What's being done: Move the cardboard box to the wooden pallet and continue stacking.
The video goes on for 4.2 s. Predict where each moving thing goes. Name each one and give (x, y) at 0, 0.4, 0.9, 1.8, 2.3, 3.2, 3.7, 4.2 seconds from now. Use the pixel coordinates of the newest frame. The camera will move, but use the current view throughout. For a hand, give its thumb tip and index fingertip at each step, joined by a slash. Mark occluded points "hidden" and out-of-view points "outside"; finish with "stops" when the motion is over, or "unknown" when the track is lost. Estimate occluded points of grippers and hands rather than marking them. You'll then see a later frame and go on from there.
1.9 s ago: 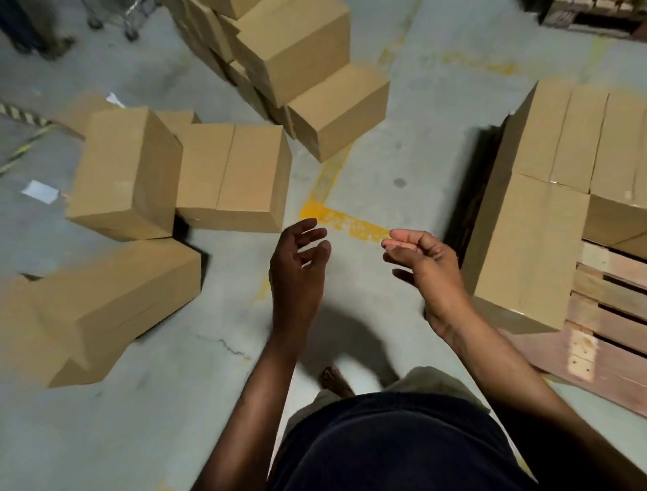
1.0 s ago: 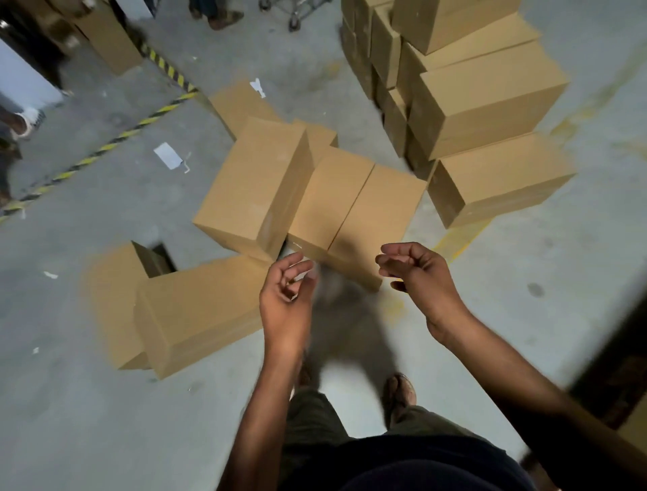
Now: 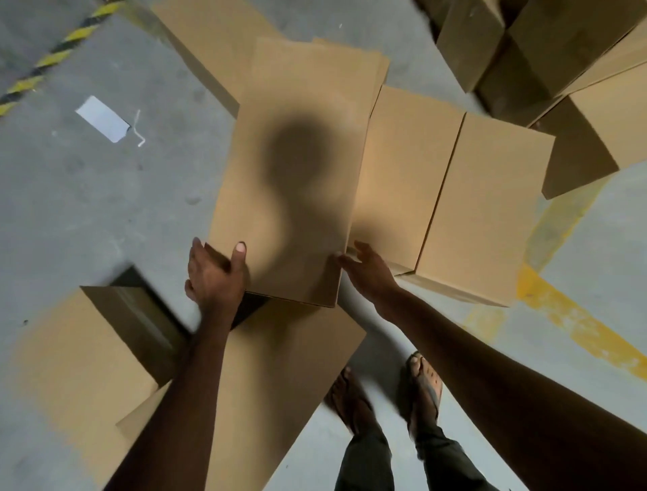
taped brown cardboard box: (298, 172) (318, 164) (420, 174) (481, 181) (478, 196) outside hidden hidden
left hand: (240, 243)/(204, 244) (259, 225)/(244, 224) (365, 132)/(349, 121) (401, 209)/(407, 237) (414, 211)/(414, 232) unknown
right hand: (331, 249)/(346, 242) (389, 219)/(385, 204) (572, 140)/(563, 128) outside (622, 93)/(586, 127) unknown

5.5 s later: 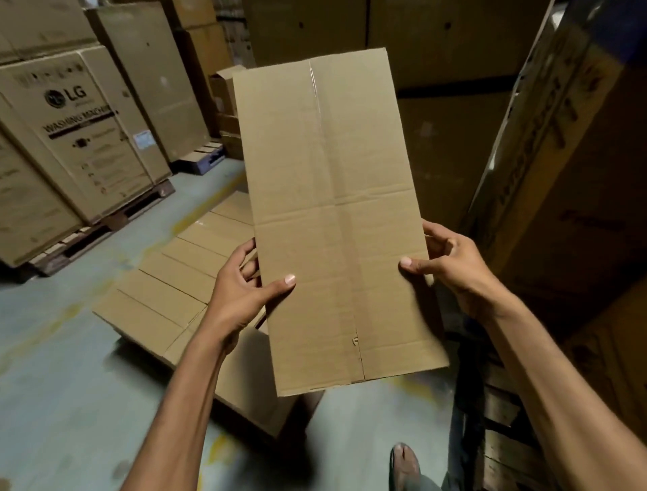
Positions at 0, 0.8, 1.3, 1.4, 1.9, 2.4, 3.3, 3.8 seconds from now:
taped brown cardboard box: (339, 223) (330, 141) (342, 148) (356, 152) (388, 172) (360, 202) (304, 261) (292, 276)
left hand: (293, 283)/(264, 240) (303, 159)/(283, 155) (290, 127)/(296, 140) (311, 125)/(305, 146) (343, 168)/(330, 184) (344, 219)/(325, 211) (317, 288)/(299, 278) (315, 306)/(296, 298)
right hand: (402, 268)/(409, 222) (366, 140)/(359, 121) (365, 99)/(346, 117) (363, 106)/(349, 125) (373, 139)/(360, 162) (374, 197)/(345, 196) (335, 273)/(307, 263) (338, 290)/(310, 279)

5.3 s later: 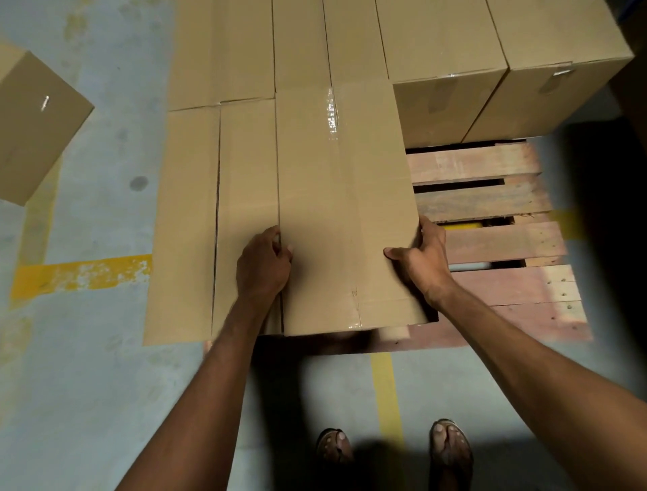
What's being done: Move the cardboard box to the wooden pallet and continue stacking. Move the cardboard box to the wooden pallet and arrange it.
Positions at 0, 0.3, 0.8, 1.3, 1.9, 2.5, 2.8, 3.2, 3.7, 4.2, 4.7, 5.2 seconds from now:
taped brown cardboard box: (346, 208) (341, 210) (348, 211) (343, 210) (346, 235) stops
left hand: (288, 246)/(278, 229) (290, 268)/(281, 244) (292, 337)/(293, 279) (290, 339)/(284, 284) outside unknown
right hand: (385, 251)/(409, 217) (376, 264)/(409, 225) (330, 336)/(327, 266) (332, 327)/(331, 265) outside unknown

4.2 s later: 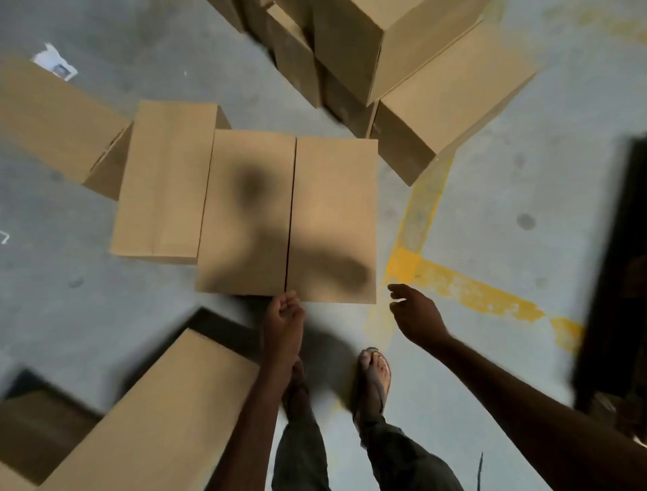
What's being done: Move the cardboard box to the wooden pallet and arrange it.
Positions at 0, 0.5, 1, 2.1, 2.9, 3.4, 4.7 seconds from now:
taped brown cardboard box: (333, 220) (337, 216) (361, 217) (373, 252) (541, 285) outside hidden
left hand: (301, 310)/(295, 297) (298, 289)/(289, 277) (334, 281)/(337, 266) (349, 209)/(321, 217) outside unknown
right hand: (394, 304)/(387, 286) (361, 307)/(365, 275) (387, 257)/(389, 263) (416, 223)/(413, 233) unknown

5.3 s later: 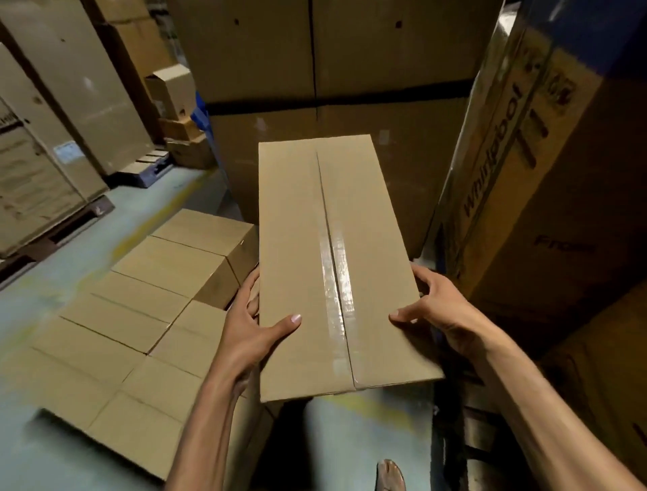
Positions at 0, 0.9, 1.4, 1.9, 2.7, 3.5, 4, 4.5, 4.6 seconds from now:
taped brown cardboard box: (339, 268) (284, 258) (281, 278) (275, 295) (258, 295) (262, 294) stops
left hand: (299, 325)/(264, 271) (269, 265)/(248, 268) (276, 286)/(262, 286) (276, 305)/(261, 308) (286, 325)/(269, 324) (296, 327)/(277, 320) (274, 305)/(262, 298) (265, 303)/(248, 303) (259, 316)/(242, 317)
right hand: (392, 318)/(394, 267) (316, 232)/(306, 220) (304, 254)/(293, 248) (299, 275)/(288, 268) (300, 299)/(287, 284) (310, 307)/(291, 300) (290, 280)/(276, 273) (282, 282)/(268, 281) (281, 290)/(266, 288)

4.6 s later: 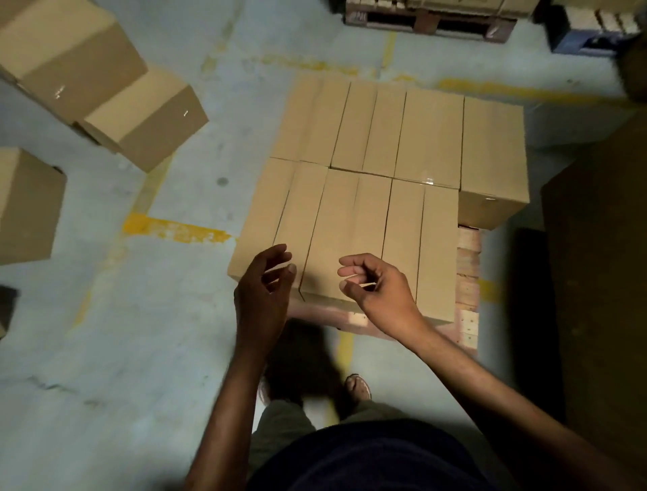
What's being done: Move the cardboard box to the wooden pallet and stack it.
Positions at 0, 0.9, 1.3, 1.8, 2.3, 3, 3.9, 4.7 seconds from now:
left hand: (291, 269)/(286, 249) outside outside outside outside outside outside outside
right hand: (346, 286)/(341, 265) outside outside outside outside outside outside outside

